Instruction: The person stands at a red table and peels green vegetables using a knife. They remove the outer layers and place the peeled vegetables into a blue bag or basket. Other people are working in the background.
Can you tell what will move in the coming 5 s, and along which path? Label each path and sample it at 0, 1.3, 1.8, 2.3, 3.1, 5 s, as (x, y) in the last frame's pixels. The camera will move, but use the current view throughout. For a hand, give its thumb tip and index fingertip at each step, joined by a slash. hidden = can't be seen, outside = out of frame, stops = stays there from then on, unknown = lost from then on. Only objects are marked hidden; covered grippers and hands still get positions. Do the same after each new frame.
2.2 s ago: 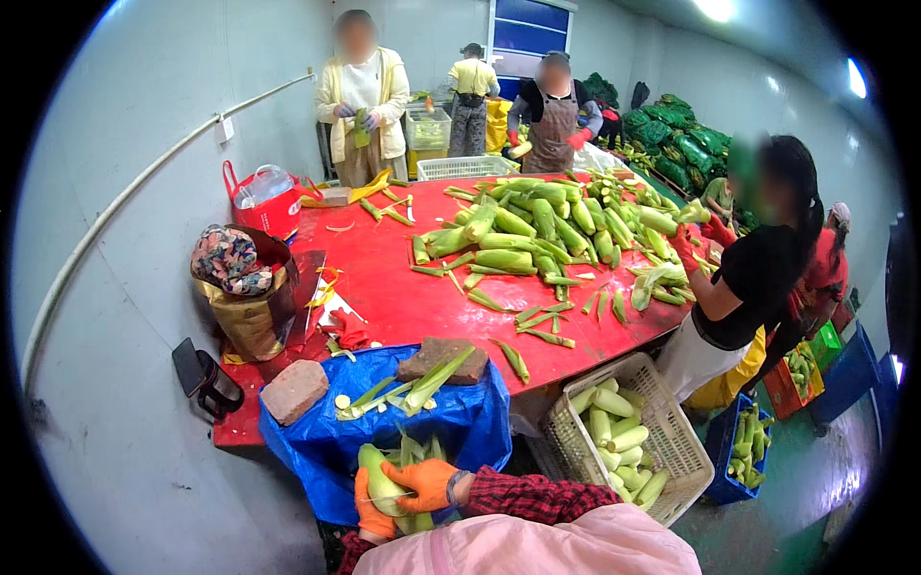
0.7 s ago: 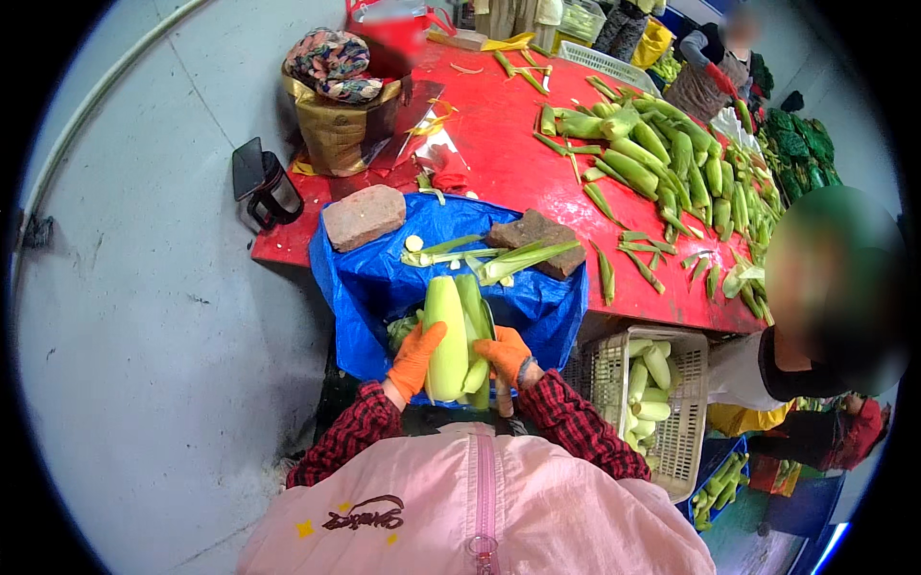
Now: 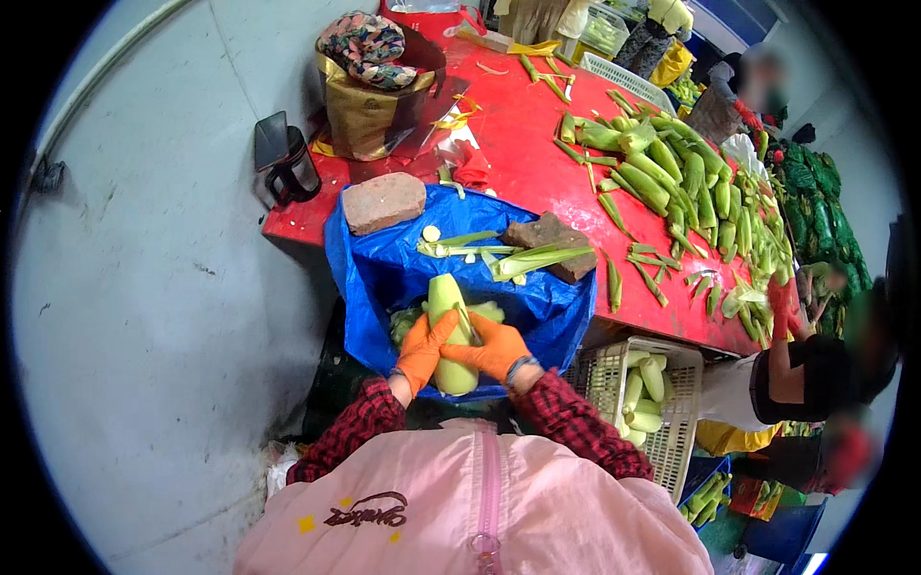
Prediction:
small knife with wooden handle: (469, 328) (517, 367) (488, 351) (498, 351) hidden (683, 259)
ear of corn in green husk: (450, 335) (480, 348) (466, 368) (468, 375) (442, 352) hidden
left hand: (450, 319)/(450, 310) (494, 341)/(493, 312) (494, 375)/(492, 342) (483, 396)/(482, 369) (447, 363)/(454, 355) (555, 298)/(556, 283)
right hand: (454, 342)/(466, 312) (499, 352)/(488, 343) (504, 362)/(501, 335) (493, 373)/(487, 351) (467, 367)/(463, 357) (672, 272)/(676, 263)

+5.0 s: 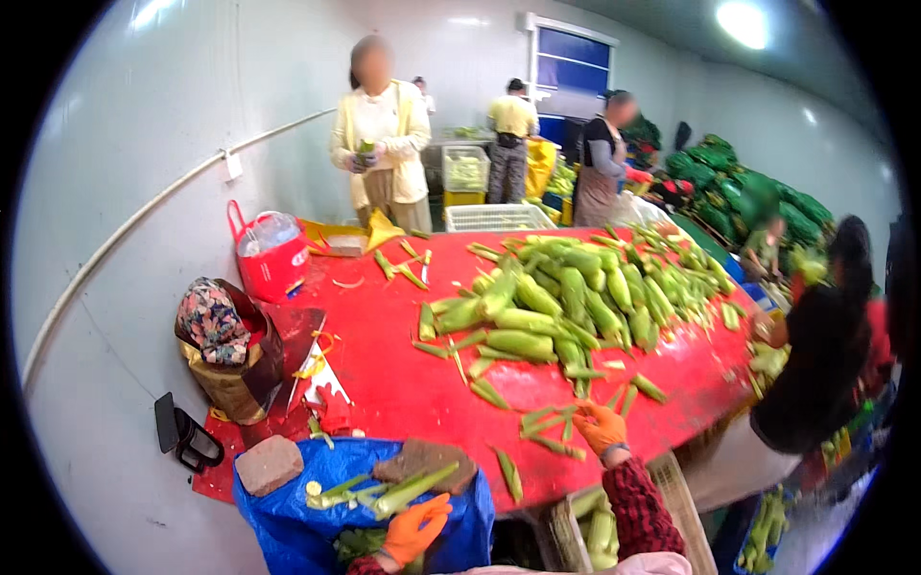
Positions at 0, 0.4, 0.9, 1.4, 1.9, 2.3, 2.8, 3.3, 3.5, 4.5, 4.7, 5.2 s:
small knife with wooden handle: (587, 398) (556, 375) (528, 355) hidden hidden hidden hidden (369, 572) (366, 564) hidden hidden hidden
ear of corn in green husk: (521, 344) (508, 352) (528, 372) (420, 504) (351, 555) (358, 564) (366, 574) (358, 567) (358, 563) (370, 548) (372, 547) (390, 540)
left hand: (442, 517)/(442, 500) (439, 499)/(435, 496) (442, 484)/(438, 473) (403, 504)/(427, 495) (355, 529)/(377, 521) (383, 521)/(404, 514) (338, 555)/(374, 552) (336, 548)/(367, 545) (356, 555)/(369, 545) (382, 546)/(370, 540) (381, 547)/(366, 543) (385, 536)/(386, 529)
right hand: (578, 420)/(582, 405) (505, 364)/(516, 354) (518, 372)/(535, 375) (425, 510)/(427, 503) outside/(362, 565) (364, 572)/(363, 558) (466, 489)/(475, 498) outside/(368, 555) (379, 574)/(369, 548) (382, 561)/(392, 559) (392, 559)/(397, 557) (411, 545)/(407, 547)

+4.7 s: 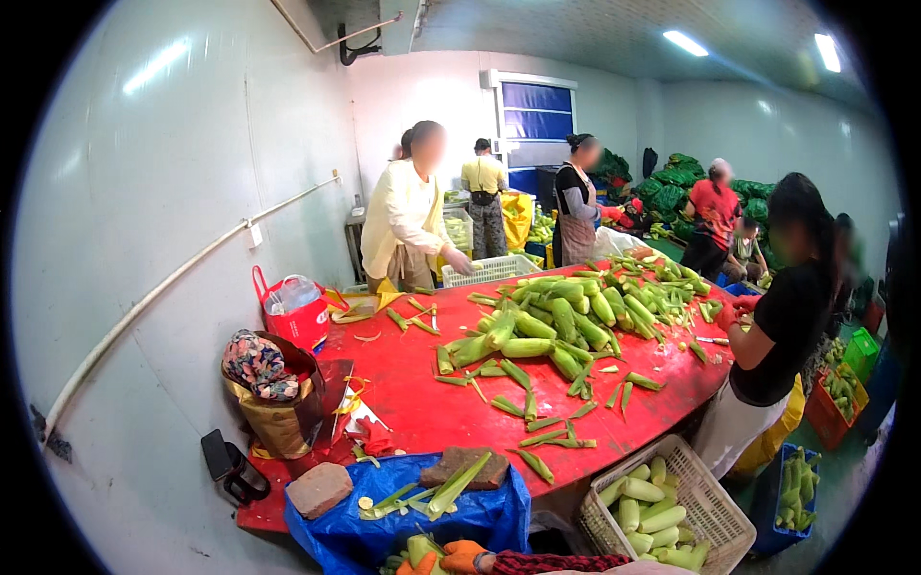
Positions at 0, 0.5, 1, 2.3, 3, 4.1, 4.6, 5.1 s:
small knife with wooden handle: hidden hidden hidden hidden hidden (603, 544) (654, 395) (559, 370)
ear of corn in green husk: (423, 555) (440, 546) (372, 558) hidden hidden hidden hidden hidden
left hand: (432, 554)/(415, 556) (436, 537)/(434, 535) (353, 551)/(368, 545) (450, 520)/(438, 502) (519, 510)/(514, 475) (514, 517)/(521, 507) (468, 506)/(465, 491) (468, 501)/(456, 500)
right hand: (443, 563)/(447, 563) (458, 553)/(454, 556) (486, 526)/(484, 530) (462, 516)/(462, 518) (490, 505)/(491, 493) (591, 542)/(569, 542) (635, 399)/(629, 401) (559, 382)/(575, 364)

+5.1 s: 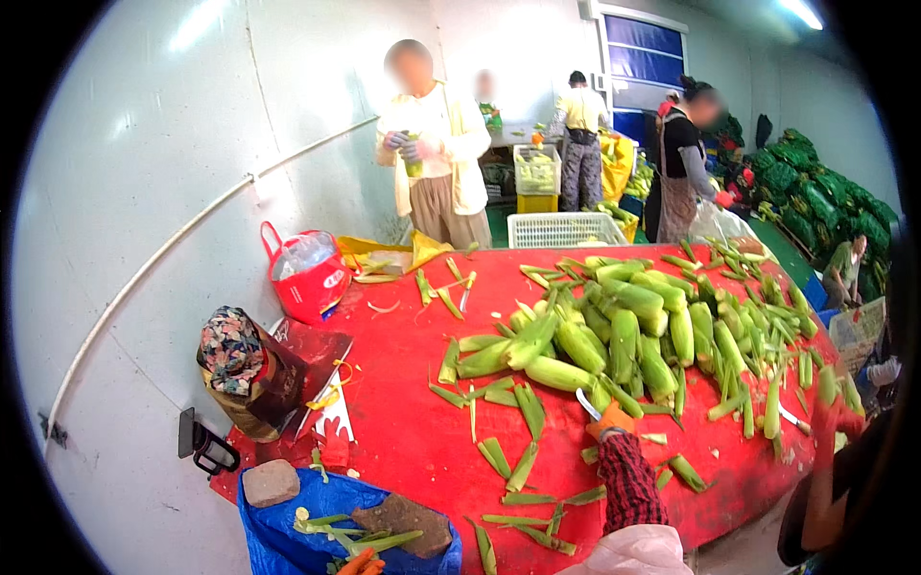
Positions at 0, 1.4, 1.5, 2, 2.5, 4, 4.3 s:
small knife with wooden handle: (590, 408) outside outside (418, 556) outside outside outside
ear of corn in green husk: (599, 397) outside outside outside outside outside outside
left hand: (373, 569)/(371, 558) outside/(326, 569) outside/(324, 571) outside (324, 571)/(344, 567) (302, 574)/(329, 568) outside
right hand: (582, 427)/(614, 403) outside outside (396, 561)/(410, 565) outside outside outside

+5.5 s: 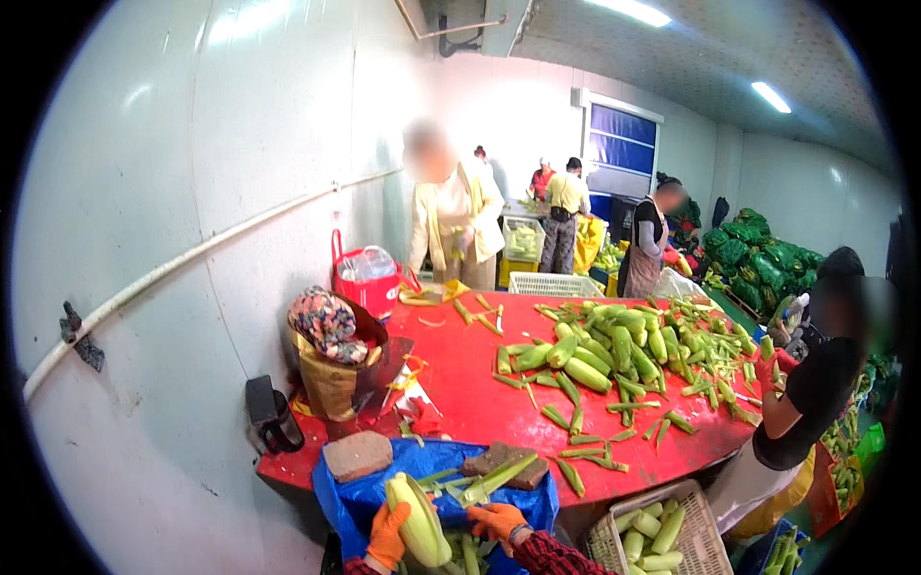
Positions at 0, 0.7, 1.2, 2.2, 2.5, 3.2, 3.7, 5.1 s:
small knife with wooden handle: (472, 513) (446, 520) (464, 525) (469, 508) (468, 509) (501, 540) (519, 554) (522, 548)
ear of corn in green husk: (417, 520) (432, 541) (439, 536) (440, 543) (435, 542) (432, 522) (399, 518) (396, 506)
left hand: (401, 509)/(407, 491) (436, 526)/(433, 518) (445, 521)/(442, 517) (432, 522)/(450, 515) (422, 515)/(443, 514) (450, 529)/(444, 518) (362, 506)/(386, 495) (356, 485)/(375, 471)
right hand: (467, 516)/(470, 523) (442, 541)/(440, 541) (458, 542)/(452, 545) (452, 525)/(447, 524) (450, 521)/(453, 529) (436, 524)/(444, 523) (511, 526)/(504, 534) (529, 513)/(519, 521)

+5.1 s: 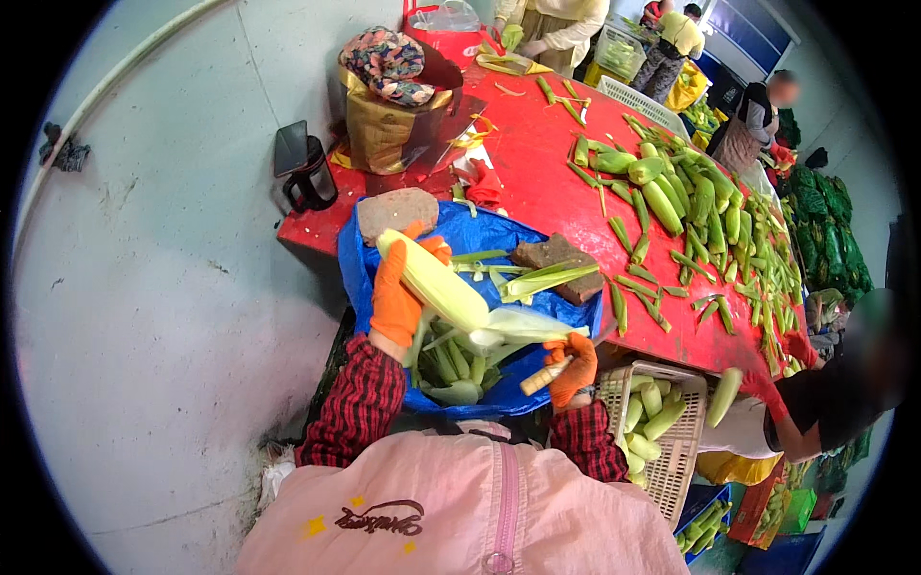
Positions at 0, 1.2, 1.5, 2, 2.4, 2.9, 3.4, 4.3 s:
small knife with wooden handle: (551, 372) (611, 340) (582, 367) (519, 370) (513, 380) (500, 389) (487, 394) (654, 411)
ear of corn in green husk: (433, 280) (555, 336) (558, 343) (509, 363) (498, 377) (488, 380) (476, 386) (629, 412)
pale corn husk leaf: (525, 325) (527, 292) stops
left hand: (390, 246)/(418, 230) (513, 371)/(511, 311) (545, 370)/(558, 301) (522, 385)/(516, 351) (511, 398)/(501, 367) (505, 399)/(481, 378) (488, 405)/(476, 381) (564, 383)/(575, 341)
right hand: (574, 333)/(561, 338) (600, 325)/(583, 310) (578, 326)/(566, 327) (529, 387)/(528, 382) (521, 391)/(521, 389) (511, 404)/(512, 404) (497, 407)/(500, 408) (635, 409)/(646, 404)

